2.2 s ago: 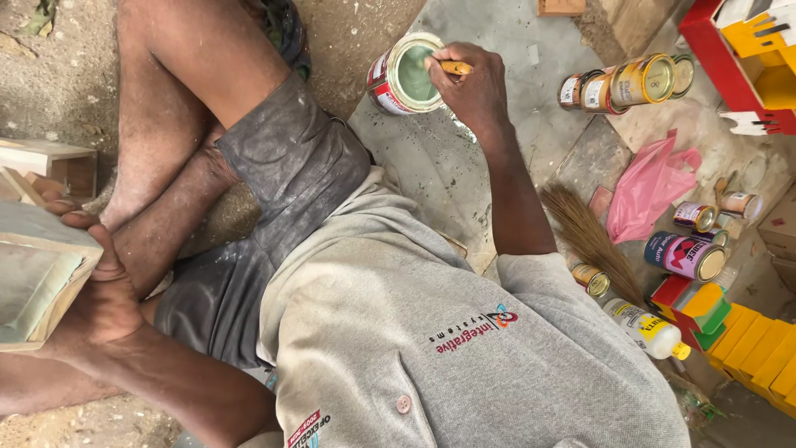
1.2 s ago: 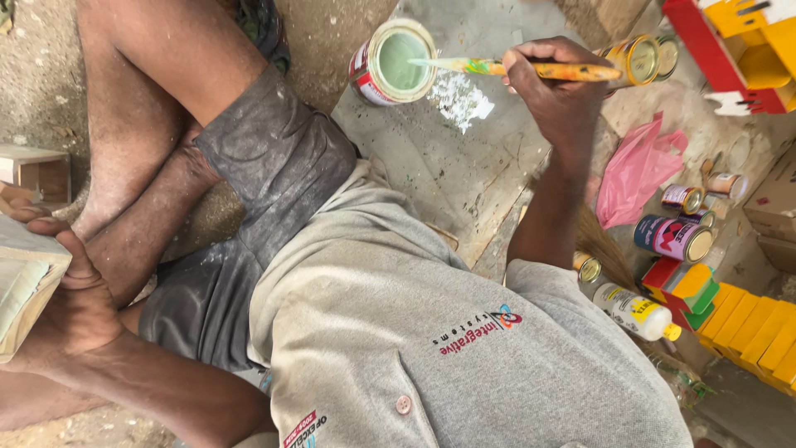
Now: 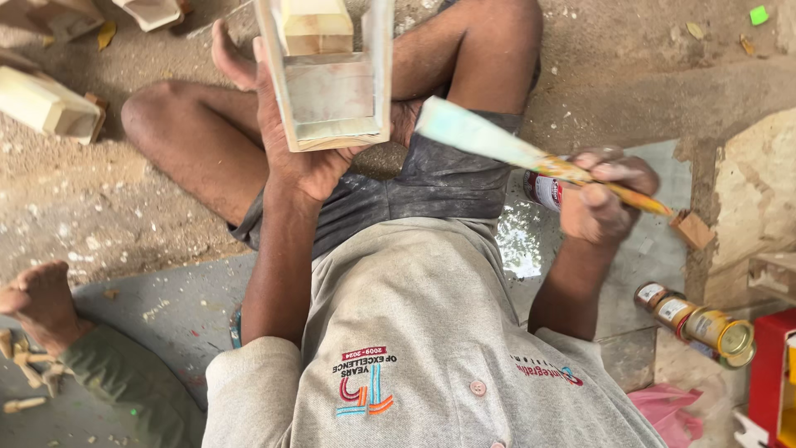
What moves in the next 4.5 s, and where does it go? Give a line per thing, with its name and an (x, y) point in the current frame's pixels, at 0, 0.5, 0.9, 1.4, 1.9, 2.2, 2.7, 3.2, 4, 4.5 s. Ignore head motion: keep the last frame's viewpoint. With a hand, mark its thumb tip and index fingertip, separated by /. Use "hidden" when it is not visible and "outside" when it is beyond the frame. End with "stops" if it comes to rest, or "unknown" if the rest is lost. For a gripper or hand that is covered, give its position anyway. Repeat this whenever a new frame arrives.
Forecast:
yellow-handled paintbrush: (547, 164) (521, 153) (531, 147) (557, 111) (602, 80) (630, 58) (683, 64) (684, 75) (741, 39) (722, 63)
wooden toy truck with pale green cab: (326, 62) (339, 58) (354, 64) (361, 55) (380, 42) (391, 46) (413, 58) (427, 67) (427, 81) (422, 87)
left hand: (247, 63)/(333, 48) (262, 49)/(345, 25) (277, 56)/(356, 39) (279, 48)/(358, 32) (298, 29)/(369, 20) (303, 27)/(377, 38) (330, 44)/(397, 45) (350, 59)/(407, 59) (347, 74)/(404, 72) (342, 85)/(393, 86)
right hand: (594, 191)/(607, 175) (560, 176)/(572, 157) (572, 165)/(586, 146) (601, 126)/(613, 108) (643, 96)/(660, 74) (676, 75)/(696, 47) (732, 79)/(765, 45) (745, 73)/(774, 50) (795, 57)/outside (782, 84)/outside

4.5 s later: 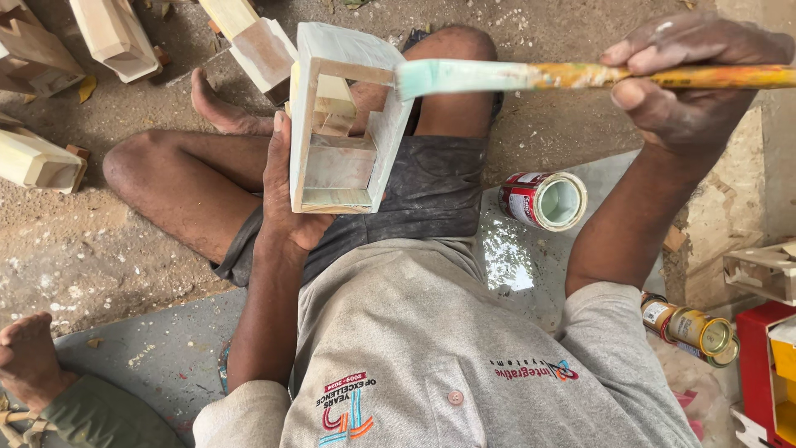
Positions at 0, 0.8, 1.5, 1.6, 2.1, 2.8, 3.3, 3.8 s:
yellow-handled paintbrush: (587, 76) (582, 31) (566, 118) (535, 139) (518, 205) (600, 24) (612, 17) (519, 125)
wooden toy truck with pale green cab: (348, 121) (361, 136) (352, 116) (350, 116) (359, 127) (387, 135) (379, 128) (350, 71)
left hand: (271, 127)/(327, 122) (292, 142)/(346, 135) (279, 120)/(328, 113) (274, 121)/(321, 116) (289, 135)/(332, 127) (324, 140)/(359, 130) (315, 134)/(351, 124) (285, 84)/(352, 76)
right hand: (635, 88)/(665, 59) (682, 4)/outside (603, 107)/(650, 86) (533, 153)/(576, 119) (533, 239)/(559, 215) outside outside (563, 132)/(582, 107)

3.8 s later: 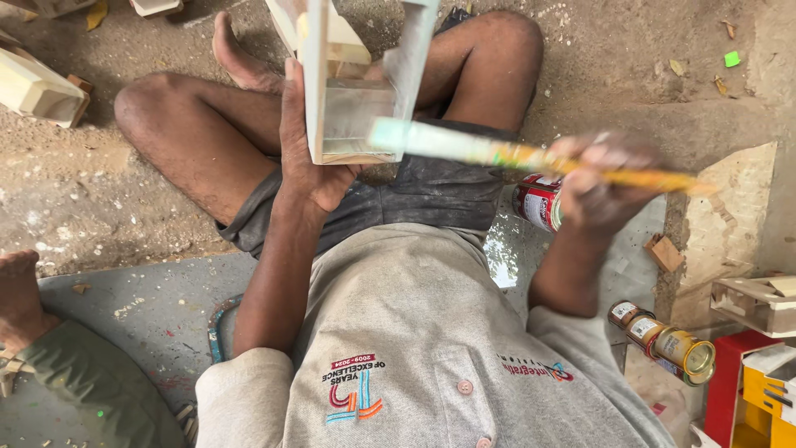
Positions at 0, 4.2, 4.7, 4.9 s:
yellow-handled paintbrush: (535, 158) (646, 279) (666, 231) (654, 195)
wooden toy truck with pale green cab: (358, 68) hidden (399, 69) (453, 56)
right hand: (583, 175)/(607, 151) (640, 288)/(648, 284) (693, 267)/(701, 264) (685, 234)/(691, 226)

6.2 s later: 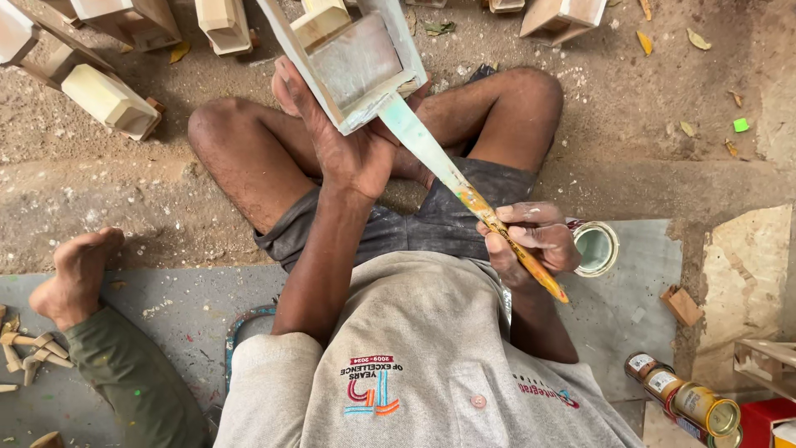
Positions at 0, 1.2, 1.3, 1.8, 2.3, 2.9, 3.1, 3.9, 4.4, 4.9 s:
yellow-handled paintbrush: (473, 202) (476, 151) (494, 141) (520, 137) (520, 144) (532, 99) (534, 91) (564, 80) (560, 85) (593, 60)
wooden toy truck with pale green cab: (346, 50) outside (340, 2) (346, 1) (350, 8) (417, 70) (425, 79) (433, 83) (437, 89) (438, 95)
left hand: (289, 89)/(343, 51) (283, 37)/outside (286, 41)/(343, 6) (291, 40)/(339, 8) (297, 46)/(344, 18) (350, 71)/(411, 82) (359, 80)/(423, 91) (371, 89)/(422, 102) (376, 95)/(424, 108) (381, 98)/(428, 106)
right hand: (502, 237)/(524, 232) (520, 176)/(529, 173) (518, 172)/(537, 171) (538, 173)/(558, 167) (537, 177)/(555, 172) (568, 96)/(592, 65) (561, 91)/(586, 62) (585, 87)/(611, 61) (595, 80)/(621, 54) (621, 63)/(645, 38)

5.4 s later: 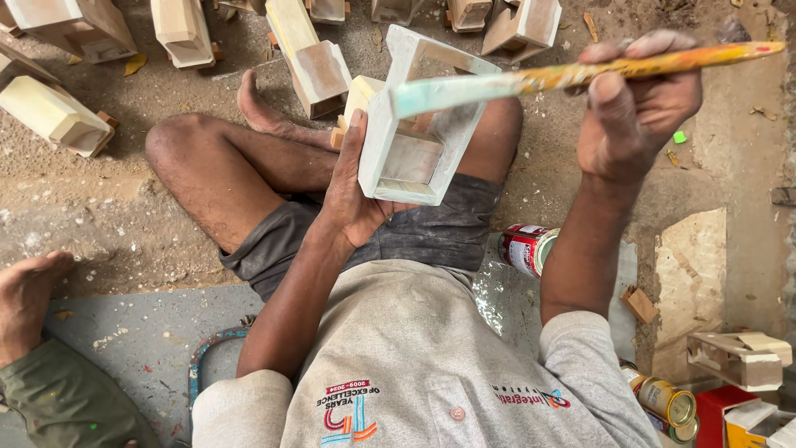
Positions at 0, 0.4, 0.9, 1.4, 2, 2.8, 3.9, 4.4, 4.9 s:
yellow-handled paintbrush: (575, 75) (601, 62) (548, 116) (540, 126) (545, 128) (575, 138) (677, 318) (625, 276) (611, 269)
wooden toy truck with pale green cab: (413, 117) (413, 115) (413, 104) (414, 108) (416, 110) (418, 127) (397, 115) (390, 111) (398, 101)
left hand: (349, 120)/(403, 134) (350, 119)/(400, 133) (349, 106)/(402, 119) (350, 114)/(398, 127) (355, 113)/(401, 125) (357, 131)/(403, 137) (342, 136)/(390, 137) (338, 147)/(388, 140) (360, 136)/(405, 135)
right hand: (616, 76)/(644, 50) (638, 66)/(664, 44) (587, 162)/(617, 160) (573, 166)/(604, 170) (580, 168)/(609, 172) (620, 165)/(657, 159) (686, 319)/(699, 326) (620, 271)/(626, 273) (603, 261)/(611, 263)

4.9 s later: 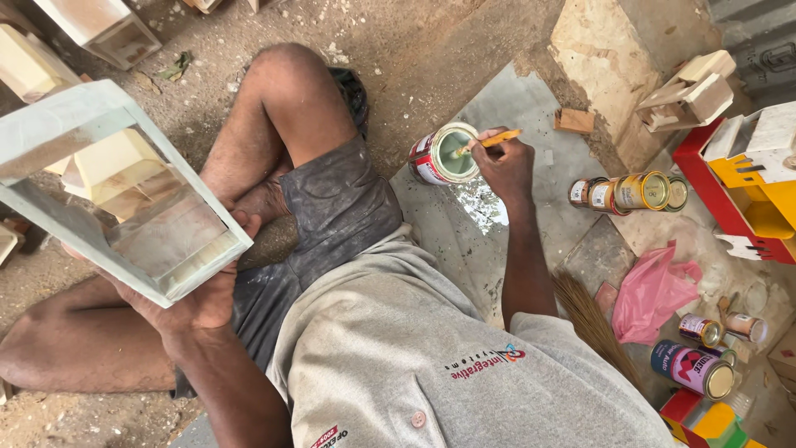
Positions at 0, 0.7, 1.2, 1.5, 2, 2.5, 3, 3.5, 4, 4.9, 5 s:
yellow-handled paintbrush: (485, 143) (521, 147) (538, 137) (539, 132) (563, 105) (463, 45) (350, 36) (335, 41) (344, 52) (326, 82) (341, 69)
wooden toy truck with pale green cab: (118, 193) (120, 189) (118, 184) (126, 183) (128, 164) (231, 156) (221, 140) (216, 135) (220, 142) (220, 137) (218, 134)
left hand: (99, 267)/(175, 203) (101, 278)/(164, 208) (105, 268)/(154, 199) (103, 267)/(165, 196) (121, 243)/(172, 188) (164, 201)/(240, 156) (154, 196)/(225, 157) (147, 189)/(222, 158) (152, 202)/(221, 164) (149, 195)/(221, 159) (147, 194)/(220, 159)
right hand: (473, 141)/(482, 137) (518, 144)/(526, 143) (546, 128)/(556, 129) (546, 118)/(554, 127) (596, 93)/(596, 106) (520, 40)/(524, 20) (411, 33)/outside (386, 42)/(406, 11) (397, 56)/(419, 24) (387, 92)/(404, 71) (399, 86)/(416, 64)

